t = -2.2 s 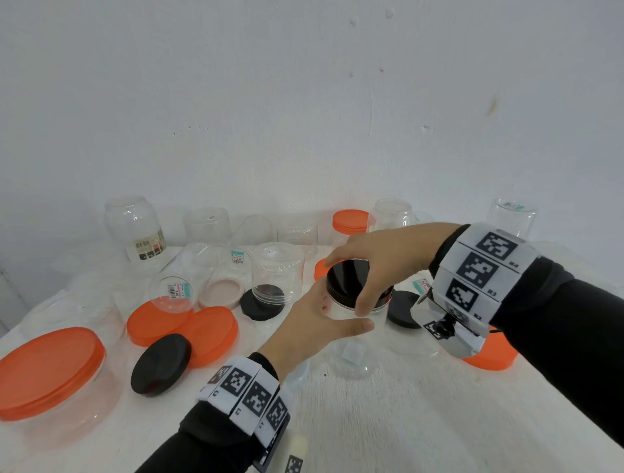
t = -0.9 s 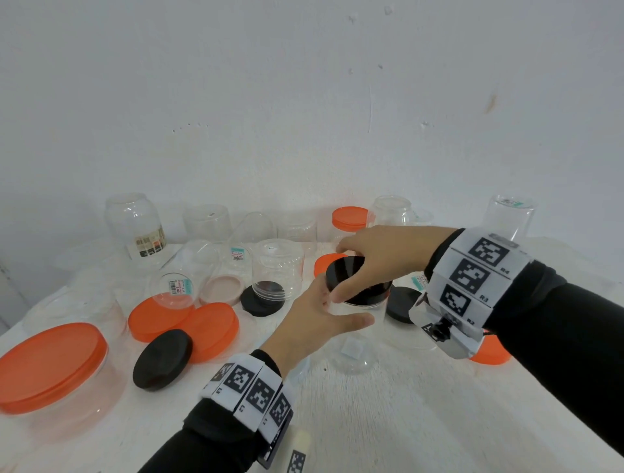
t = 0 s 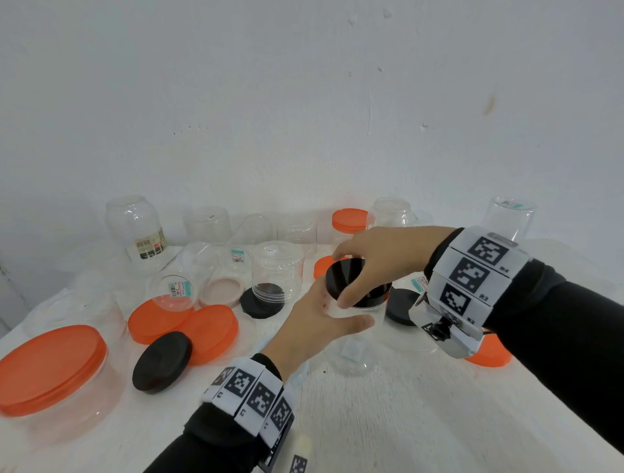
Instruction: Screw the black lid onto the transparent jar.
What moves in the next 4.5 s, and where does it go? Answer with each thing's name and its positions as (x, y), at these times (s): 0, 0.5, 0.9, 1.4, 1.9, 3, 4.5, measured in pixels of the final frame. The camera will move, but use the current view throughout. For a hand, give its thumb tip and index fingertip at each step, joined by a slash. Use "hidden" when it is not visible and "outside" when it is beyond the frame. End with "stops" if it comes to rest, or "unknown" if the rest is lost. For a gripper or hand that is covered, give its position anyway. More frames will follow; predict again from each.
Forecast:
black lid: (357, 282) (357, 282) (357, 282) (356, 282) (353, 283) (369, 275) (577, 203)
transparent jar: (354, 336) (354, 336) (354, 337) (354, 337) (354, 336) (362, 334) (569, 240)
black lid: (402, 306) (402, 306) (402, 306) (402, 306) (402, 306) (402, 306) (419, 292)
left hand: (373, 320)/(350, 270) (373, 319)/(350, 270) (372, 319)/(349, 270) (374, 320)/(350, 269) (372, 319)/(352, 268) (382, 314)/(365, 265) (424, 319)/(409, 285)
right hand: (336, 304)/(328, 263) (332, 304)/(335, 272) (329, 299)/(339, 269) (334, 304)/(329, 264) (331, 302)/(348, 284) (347, 288)/(351, 259) (557, 211)/(588, 204)

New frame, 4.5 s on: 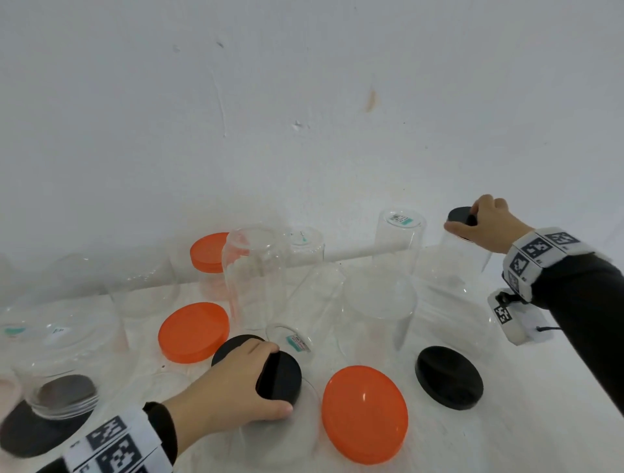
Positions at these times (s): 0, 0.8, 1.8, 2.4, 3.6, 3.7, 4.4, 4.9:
black lid: (464, 216) (479, 228) stops
transparent jar: (460, 257) (471, 275) stops
black lid: (277, 378) (273, 387) outside outside hidden hidden hidden outside
transparent jar: (454, 318) (454, 318) (538, 302) (326, 380) outside outside outside outside
left hand: (297, 402)/(286, 342) (296, 404)/(283, 341) outside/(256, 409) outside/(176, 465) outside/(93, 347) outside/(114, 357) (185, 443)/(157, 395) (201, 452)/(177, 391)
right hand: (446, 226)/(475, 215) (437, 256)/(446, 242) (501, 318)/(530, 253) (350, 411)/(366, 281) outside/(208, 355) outside/(211, 375) outside/(193, 377) outside/(192, 385)

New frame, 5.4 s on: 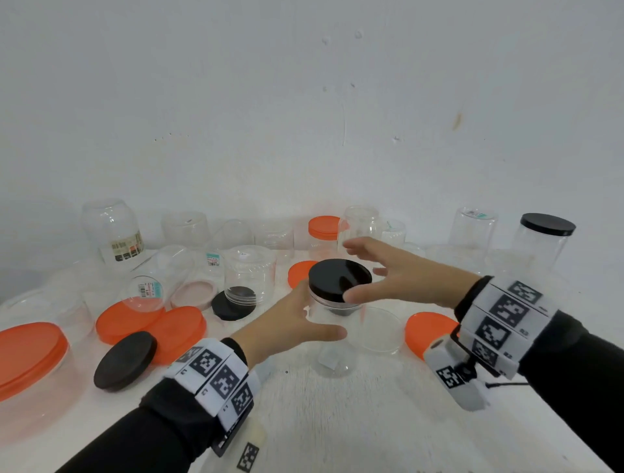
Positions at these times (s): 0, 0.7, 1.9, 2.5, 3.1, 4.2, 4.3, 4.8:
right hand: (340, 296)/(338, 242) (333, 304)/(308, 265) (327, 310)/(311, 267) (335, 312)/(306, 271) (337, 313)/(306, 271) (339, 312)/(304, 274) (335, 313)/(305, 274) (342, 318)/(307, 274)

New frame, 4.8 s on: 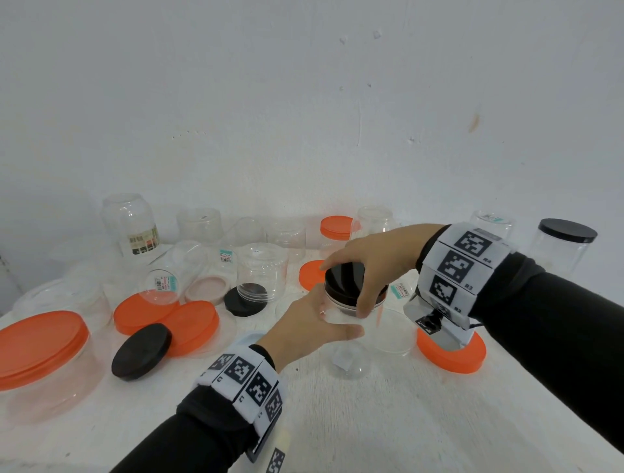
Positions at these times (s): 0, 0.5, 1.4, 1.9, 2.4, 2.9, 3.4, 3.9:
right hand: (354, 317)/(320, 273) (332, 309)/(332, 272) (349, 311)/(322, 272) (346, 309)/(322, 269) (349, 312)/(324, 271) (331, 305)/(333, 266) (324, 298)/(336, 268) (322, 295)/(342, 270)

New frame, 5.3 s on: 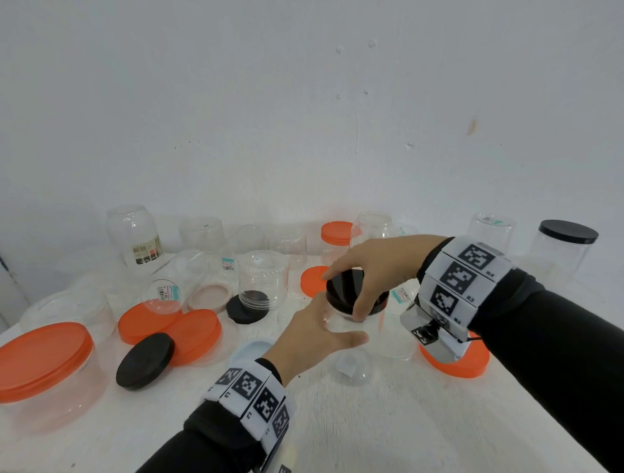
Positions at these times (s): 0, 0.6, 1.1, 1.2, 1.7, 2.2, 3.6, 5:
black lid: (357, 292) (356, 291) (356, 292) (355, 292) (354, 294) (351, 293) (612, 241) hidden
transparent jar: (354, 343) (353, 343) (354, 344) (354, 344) (352, 345) (353, 346) (556, 284) hidden
left hand: (366, 333)/(343, 289) (368, 333)/(344, 288) (365, 333)/(344, 291) (366, 333)/(343, 289) (366, 333)/(344, 288) (365, 333)/(346, 291) (288, 372)/(285, 332) (299, 360)/(300, 321)
right hand: (348, 318)/(318, 279) (343, 315)/(323, 277) (345, 316)/(318, 280) (337, 314)/(321, 277) (334, 311)/(335, 292) (331, 302)/(332, 273) (583, 248)/(598, 222) (493, 218)/(503, 208)

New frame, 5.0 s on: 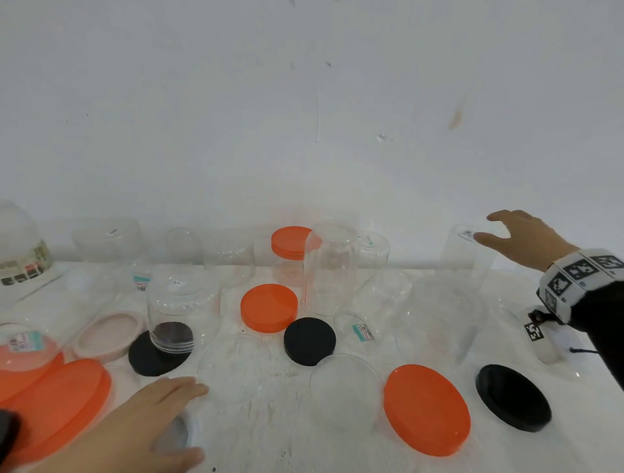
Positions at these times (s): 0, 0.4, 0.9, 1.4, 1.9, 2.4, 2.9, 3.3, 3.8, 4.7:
black lid: (309, 340) (309, 340) (317, 345) (302, 333) (265, 298) (229, 295) (242, 306) (261, 331) (287, 362) (287, 358)
transparent jar: (465, 258) (463, 256) (481, 254) (498, 229) (429, 271) (318, 420) (267, 442) (261, 461) outside outside
left hand: outside/(223, 380) (307, 355)/(308, 310) (310, 361)/(328, 323) (299, 360)/(308, 306) (276, 312)/(262, 268) (234, 292)/(225, 274) (232, 323)/(234, 277) (260, 373)/(254, 295) (298, 426)/(288, 309) (298, 443)/(281, 333)
right hand: (476, 235)/(487, 221) (456, 250)/(469, 241) (479, 254)/(497, 220) (503, 245)/(526, 197) (486, 280)/(469, 276) (379, 419)/(359, 404) outside/(295, 406) outside/(286, 363) outside/(286, 342) (261, 423)/(240, 339)

